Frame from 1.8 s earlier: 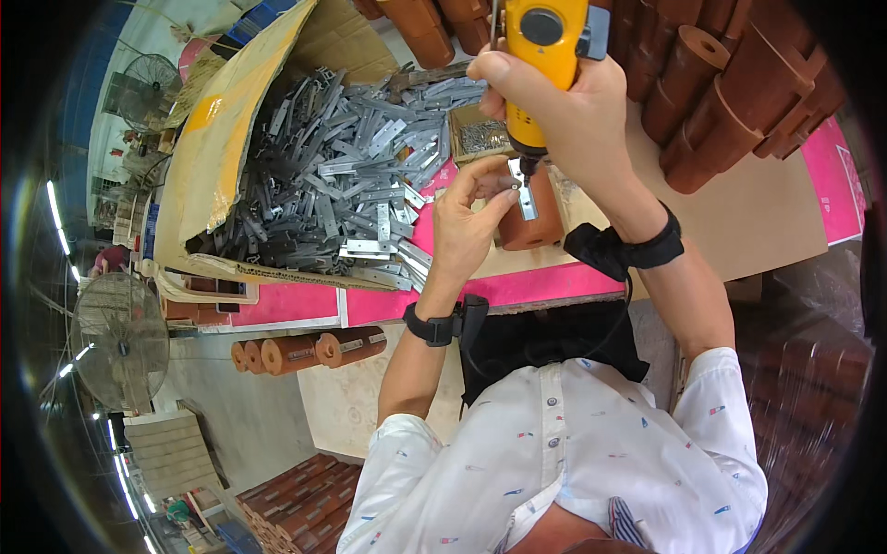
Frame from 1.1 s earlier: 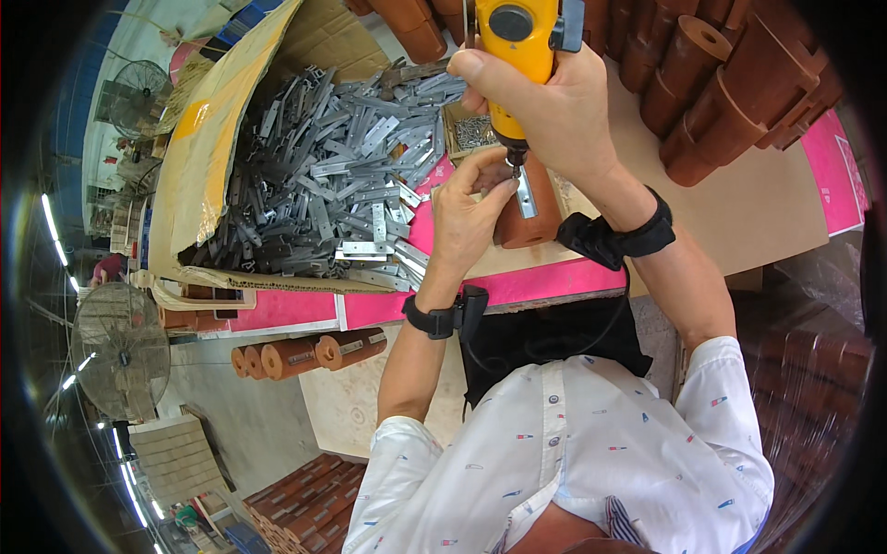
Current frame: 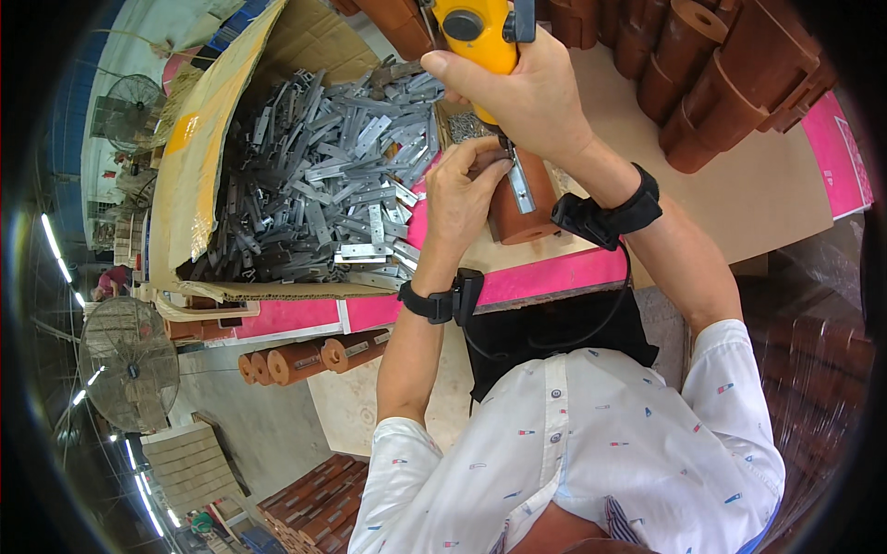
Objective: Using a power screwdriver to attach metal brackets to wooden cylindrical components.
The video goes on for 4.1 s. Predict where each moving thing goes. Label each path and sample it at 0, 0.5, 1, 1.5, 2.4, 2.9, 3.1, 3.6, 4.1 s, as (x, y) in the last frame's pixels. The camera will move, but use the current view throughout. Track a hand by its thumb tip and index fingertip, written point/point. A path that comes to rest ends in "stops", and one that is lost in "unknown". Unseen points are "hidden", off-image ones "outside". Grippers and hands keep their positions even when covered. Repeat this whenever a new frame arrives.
yellow power screwdriver: (478, 44) (471, 47) (467, 59) (477, 60) (469, 62) (482, 53) (481, 50) (516, 49) (509, 60)
small screw: hidden hidden hidden hidden hidden hidden hidden (487, 185) (517, 190)
left hand: (501, 164)/(497, 146) (504, 168)/(496, 147) (543, 244)/(488, 142) (547, 241)/(480, 141) (495, 100)/(491, 82) (506, 94)/(502, 79) (490, 101)/(485, 85) (478, 184)/(475, 168) (516, 200)/(499, 162)
right hand: (433, 68)/(454, 33) (424, 79)/(441, 44) (421, 92)/(431, 62) (429, 91)/(436, 53) (425, 104)/(447, 64) (442, 86)/(453, 65) (432, 86)/(455, 54) (458, 73)/(469, 61) (438, 89)/(458, 70)

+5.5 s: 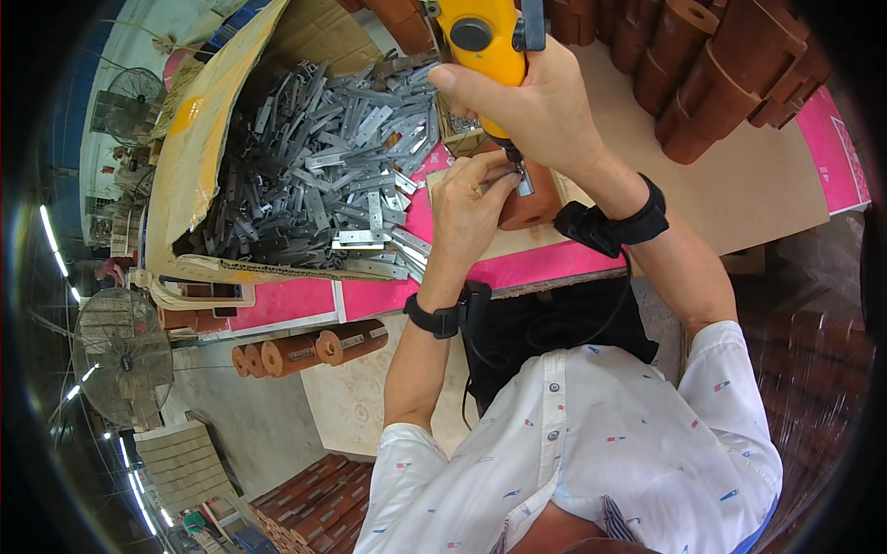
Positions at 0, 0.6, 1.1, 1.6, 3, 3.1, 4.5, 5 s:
yellow power screwdriver: (485, 50) (482, 55) (478, 58) (484, 67) (611, 97) (609, 96) (619, 124) (624, 116)
left hand: (511, 179)/(507, 157) (514, 181)/(511, 164) (514, 187)/(506, 164) (543, 223)/(510, 135) (550, 216)/(546, 149) (536, 217)/(532, 146) unknown
right hand: (438, 81)/(456, 63) (435, 82)/(453, 66) (431, 95)/(452, 62) (437, 107)/(446, 76) (566, 121)/(573, 97) (568, 120)/(575, 96) (603, 106)/(593, 67) (585, 131)/(579, 85)

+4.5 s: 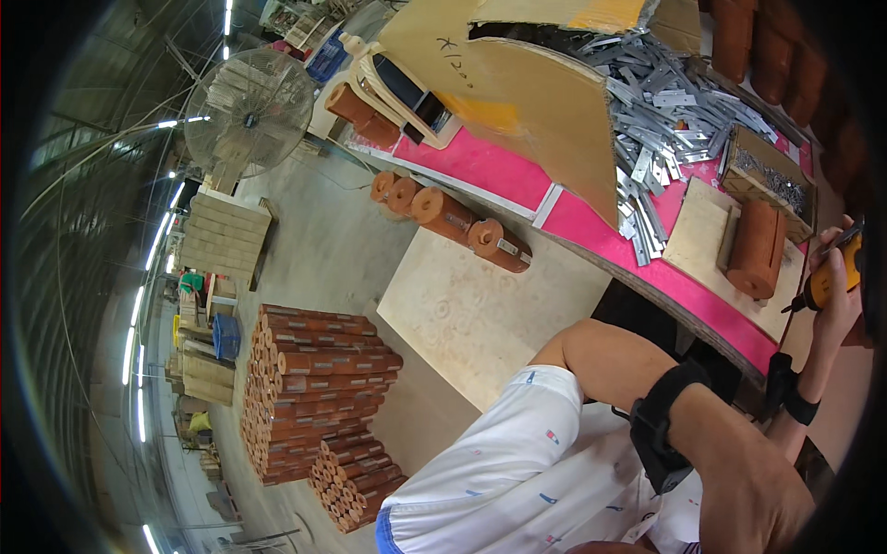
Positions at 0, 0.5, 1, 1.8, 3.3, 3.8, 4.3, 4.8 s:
yellow power screwdriver: (832, 274) (846, 273) (852, 276) (831, 220) (856, 227) (853, 217) (850, 209) (853, 219)
flat metal bracket: hidden hidden hidden hidden (780, 214) (766, 235) stops
right hand: (834, 252)/(842, 220) (824, 258)/(837, 225) (829, 257)/(836, 234) (807, 233)/(816, 216) (830, 213)/(835, 207) (825, 204)/(829, 198) stops

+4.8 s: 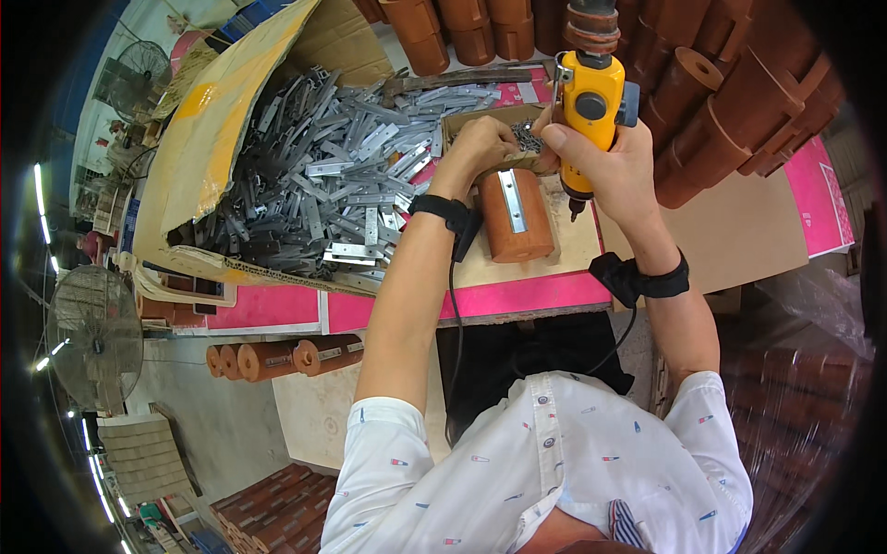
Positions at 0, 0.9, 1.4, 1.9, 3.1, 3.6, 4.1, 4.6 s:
yellow power screwdriver: (589, 114) (552, 80) (514, 53) (510, 55) (499, 60) (493, 64) (489, 69) (483, 77)
small screw: hidden (484, 178) (502, 183) (503, 184) (505, 180) (505, 182) hidden hidden
left hand: (513, 152)/(514, 145) (478, 183)/(480, 172) (499, 192)/(491, 163) (499, 195)/(493, 166) (498, 185)/(494, 161) (498, 186)/(495, 166) (517, 231)/(492, 169) (534, 263)/(480, 163)
right hand: (541, 135)/(548, 116) (500, 101)/(514, 93) (464, 58)/(462, 62) (460, 63)/(461, 64) (451, 78)/(469, 55) (448, 86)/(466, 55) (444, 104)/(465, 65) (434, 117)/(456, 69)

